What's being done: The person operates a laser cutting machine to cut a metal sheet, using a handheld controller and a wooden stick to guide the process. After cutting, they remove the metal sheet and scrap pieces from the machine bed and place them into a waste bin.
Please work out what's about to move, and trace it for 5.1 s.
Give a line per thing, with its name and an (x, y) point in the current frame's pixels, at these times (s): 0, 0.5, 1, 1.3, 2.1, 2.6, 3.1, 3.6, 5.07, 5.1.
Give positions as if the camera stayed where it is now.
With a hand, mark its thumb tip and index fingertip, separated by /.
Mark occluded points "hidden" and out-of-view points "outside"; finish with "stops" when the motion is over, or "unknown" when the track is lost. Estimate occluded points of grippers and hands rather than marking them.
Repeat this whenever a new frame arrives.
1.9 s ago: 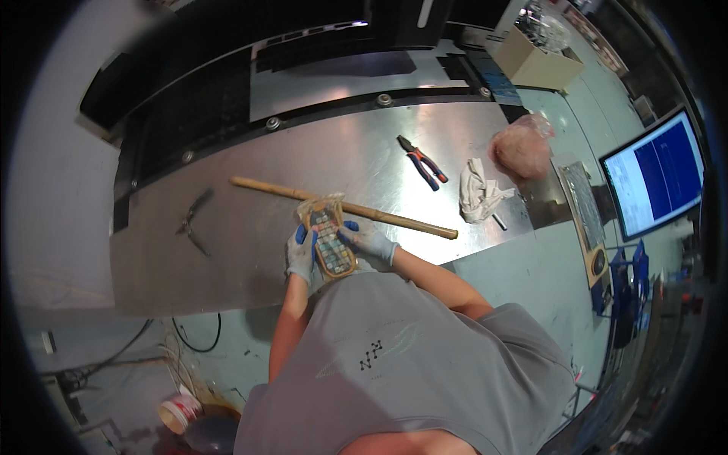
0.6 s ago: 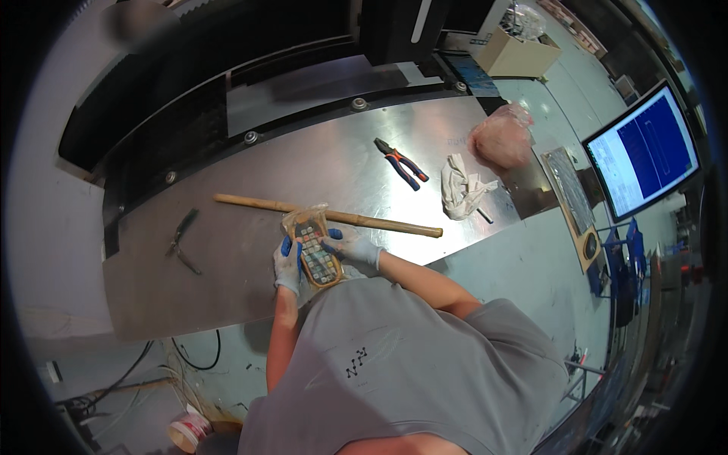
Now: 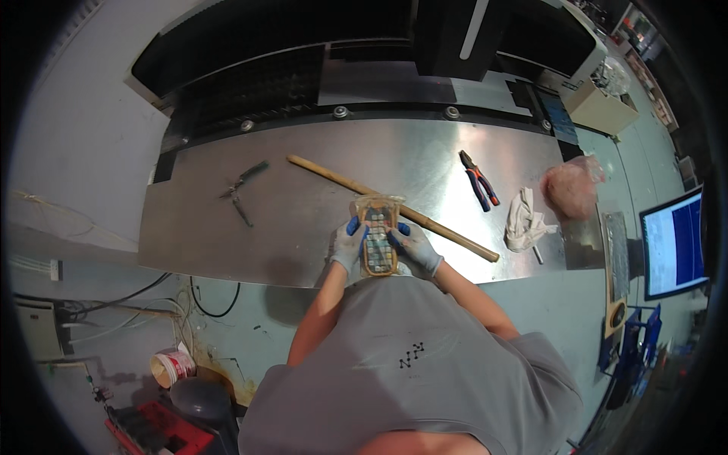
wooden stick: (395, 205) (395, 205) (395, 205) (395, 205) (395, 205) (395, 208) (412, 153) (408, 144) stops
right hand: (389, 229)/(380, 229) (389, 230)/(382, 229) (389, 228)/(383, 229) (392, 226)/(384, 226) (376, 230)/(381, 235) (438, 237)/(442, 223) (457, 216)/(458, 206) (449, 193)/(449, 183) stops

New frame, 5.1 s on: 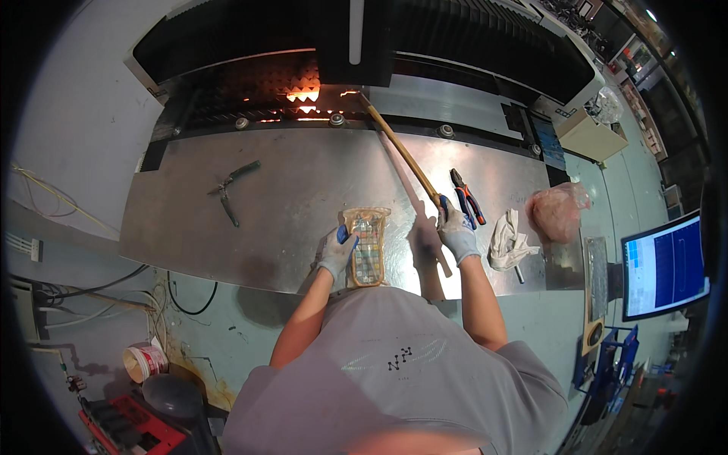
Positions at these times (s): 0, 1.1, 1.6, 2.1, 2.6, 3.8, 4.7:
wooden stick: (405, 154) (476, 165) (500, 173) (502, 175) (499, 179) (417, 160) (383, 168)
right hand: (440, 208)/(443, 198) (494, 221)/(498, 214) (511, 225)/(513, 220) (512, 226)/(514, 222) (506, 228)/(509, 225) (437, 233)/(441, 227) (419, 233)/(422, 233)

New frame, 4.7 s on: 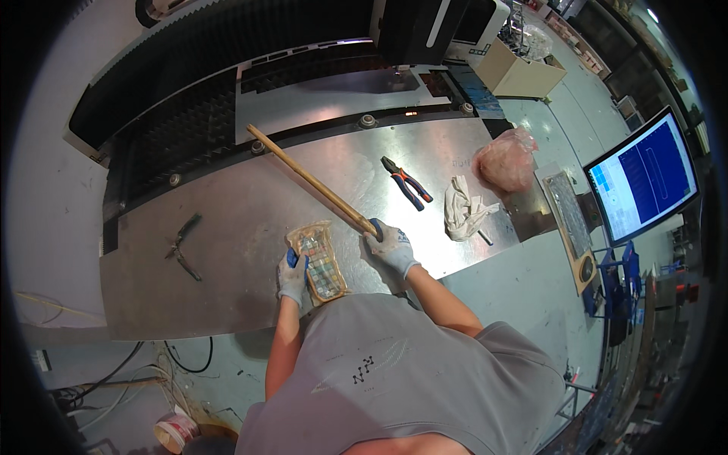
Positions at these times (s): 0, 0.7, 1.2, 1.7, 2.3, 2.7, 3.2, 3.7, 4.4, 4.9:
yellow handheld controller in plastic wrap: (318, 262) (319, 262) (319, 261) (320, 261) (321, 261) (327, 265) (300, 263) (330, 241) (334, 245) (333, 248)
wooden stick: (315, 183) (314, 182) (314, 181) (312, 180) (312, 181) (292, 197) (310, 245) (303, 244) stops
left hand: (304, 252)/(301, 250) (305, 251)/(302, 251) (305, 251)/(302, 250) (307, 253)/(303, 252) (307, 250)/(306, 248) (317, 263)/(315, 253) (293, 268)/(295, 254) (331, 256)/(322, 232) (331, 258)/(325, 241) (333, 260)/(325, 248)
right hand: (368, 235)/(372, 234) (367, 234)/(371, 233) (368, 235)/(370, 230) (367, 234)/(371, 230) (367, 234)/(371, 231) (363, 238)/(364, 232) (357, 255)/(357, 241) (346, 250)/(336, 243) (353, 258)/(342, 242) (347, 264)/(339, 248)

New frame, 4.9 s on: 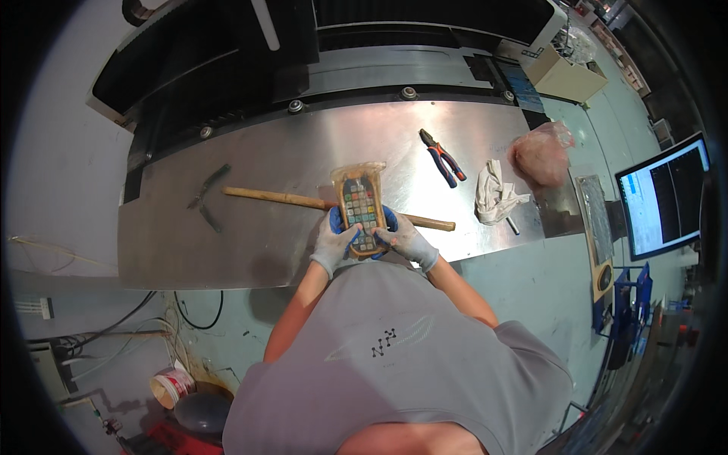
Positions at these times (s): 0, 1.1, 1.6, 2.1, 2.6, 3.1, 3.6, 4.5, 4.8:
yellow handheld controller in plastic wrap: (362, 212) (319, 230) stops
cut metal strip with dark film backing: hidden (372, 56) (372, 56) (384, 56) (373, 42) (381, 51) (405, 136) (560, 263) (563, 356)
cut metal strip with dark film backing: (381, 67) (381, 67) (381, 67) (381, 67) (381, 67) (381, 67) (383, 77) (559, 251) (561, 353)
left hand: (359, 225)/(352, 212) (316, 248)/(311, 237) (336, 96)/(328, 82) (349, 74)/(339, 57) (343, 40)/(334, 40) (347, 69)/(331, 56) (348, 94)/(336, 73) (465, 243)/(494, 229) (499, 336)/(534, 313)
right hand: (374, 229)/(368, 212) (371, 197)/(367, 191) (366, 127)/(367, 122) (362, 127)/(364, 122) (362, 127)/(365, 121) (364, 117)/(378, 104) (417, 132)/(417, 125) (542, 272)/(535, 232) (558, 347)/(564, 326)

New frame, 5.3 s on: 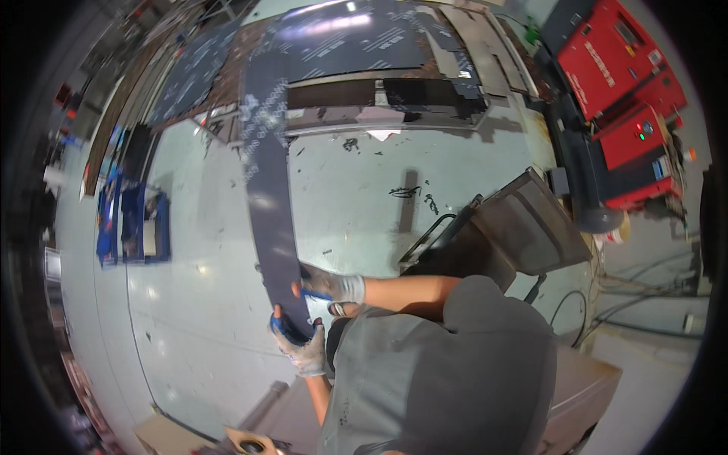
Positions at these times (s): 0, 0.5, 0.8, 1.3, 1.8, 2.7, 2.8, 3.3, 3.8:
cut metal strip with dark film backing: (268, 182) (391, 99) (460, 52) (476, 35) hidden hidden hidden hidden hidden
cut metal strip with dark film backing: (268, 182) (391, 104) (460, 56) (475, 38) hidden hidden hidden hidden hidden
left hand: (321, 324)/(280, 306) (351, 205)/(347, 173) (356, 160)/(355, 156) (324, 188)/(326, 196) (365, 202)/(364, 209) (408, 284)/(412, 279) (412, 311)/(418, 306) (478, 413)/(491, 414) (473, 453)/(486, 450)
right hand: (293, 289)/(270, 258) (346, 159)/(379, 144) (446, 106)/(483, 109) (468, 60)/(488, 60) (360, 180)/(349, 178) (309, 298)/(310, 291) (309, 323)/(311, 317) (380, 401)/(379, 401) outside

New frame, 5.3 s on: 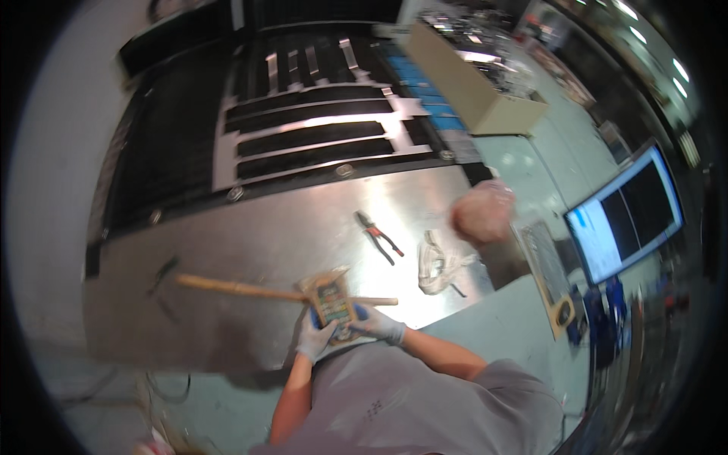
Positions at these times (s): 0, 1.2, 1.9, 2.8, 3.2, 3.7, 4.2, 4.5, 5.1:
yellow handheld controller in plastic wrap: (332, 305) (335, 309) (277, 329) (256, 321) stops
metal sheet with cut-out slots: (315, 108) (315, 108) (315, 108) (296, 104) (300, 86) (333, 85) (382, 122) (407, 138) (401, 153)
left hand: (337, 321)/(327, 304) (336, 322)/(326, 307) (281, 350)/(271, 334) (216, 180)/(214, 187) (220, 108)/(218, 106) (378, 163)/(382, 127) (394, 216)/(396, 189) (387, 218)/(385, 190) (309, 211)/(285, 207)
right hand: (347, 326)/(342, 309) (348, 324)/(340, 311) (351, 318)/(341, 313) (427, 143)/(421, 142) (418, 93)/(417, 88) (401, 165)/(394, 153) (422, 209)/(389, 191) (405, 216)/(386, 198) (375, 223)/(365, 223)

